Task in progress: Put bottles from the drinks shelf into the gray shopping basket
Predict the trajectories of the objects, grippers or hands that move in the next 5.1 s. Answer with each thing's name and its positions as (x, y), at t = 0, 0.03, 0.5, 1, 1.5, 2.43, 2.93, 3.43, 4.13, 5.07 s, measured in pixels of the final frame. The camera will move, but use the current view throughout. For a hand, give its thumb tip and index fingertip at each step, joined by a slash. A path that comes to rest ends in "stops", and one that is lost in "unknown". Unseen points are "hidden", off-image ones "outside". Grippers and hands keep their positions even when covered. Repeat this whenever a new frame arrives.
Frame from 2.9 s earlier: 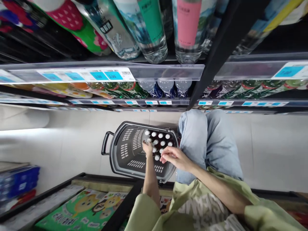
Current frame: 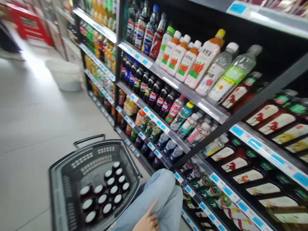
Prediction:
dark tea bottle with bird label: hidden hidden hidden (148, 217) (145, 217) (147, 212) (148, 210) (153, 206) (155, 207) (156, 207)

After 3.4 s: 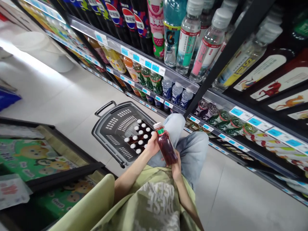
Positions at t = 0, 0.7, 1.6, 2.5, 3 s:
dark tea bottle with bird label: (166, 145) (168, 145) (168, 145) (129, 125) (129, 133)
left hand: (157, 130)/(164, 129) (164, 133)/(163, 133) (161, 130)/(162, 133) (127, 121)/(122, 125) (131, 133)/(126, 134)
right hand: (173, 160)/(172, 150) (180, 151)/(167, 162) (184, 149)/(170, 161) (172, 150)/(170, 156) unknown

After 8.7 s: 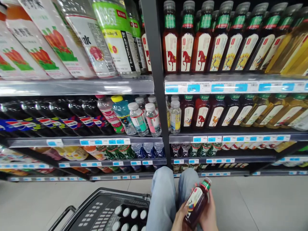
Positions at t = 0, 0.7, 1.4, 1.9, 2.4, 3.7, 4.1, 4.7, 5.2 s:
dark tea bottle with bird label: (197, 204) (196, 203) (197, 205) (196, 205) (197, 204) (196, 204) (198, 210) (205, 219) outside
left hand: (184, 205)/(191, 202) (193, 209)/(190, 205) (190, 205)/(196, 209) (187, 204)/(193, 208) (189, 204)/(193, 207) (199, 224)/(192, 203) (189, 205)/(198, 222) (196, 213)/outside (183, 227)/(182, 227)
right hand: (207, 188)/(200, 186) (206, 186)/(199, 184) (203, 186)/(199, 185) (201, 185)/(198, 184) (203, 183)/(200, 183) (204, 187)/(201, 185) unknown

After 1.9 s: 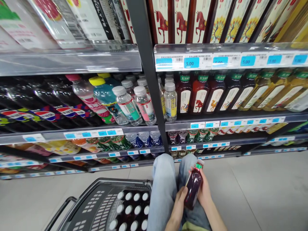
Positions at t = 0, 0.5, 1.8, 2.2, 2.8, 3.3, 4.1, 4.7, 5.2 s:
dark tea bottle with bird label: (193, 186) (195, 185) (194, 186) (196, 191) (202, 197) outside outside outside outside
left hand: (185, 186)/(191, 188) (187, 186)/(190, 187) (197, 202)/(190, 185) (187, 187)/(196, 200) (193, 193)/(193, 209) (182, 207)/(182, 207) outside outside outside

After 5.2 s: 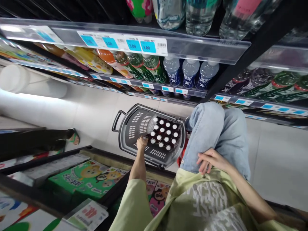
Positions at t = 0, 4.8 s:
left hand: (147, 138)/(145, 138) (226, 132)/(225, 133)

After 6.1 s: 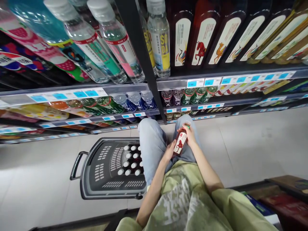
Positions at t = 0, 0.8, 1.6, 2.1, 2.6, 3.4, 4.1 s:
left hand: (176, 138)/(180, 145) (176, 139)/(179, 145) (184, 149)/(180, 150) (183, 147)/(179, 141) (183, 146)/(182, 151) (181, 142)/(181, 140) (181, 148)/(175, 136)

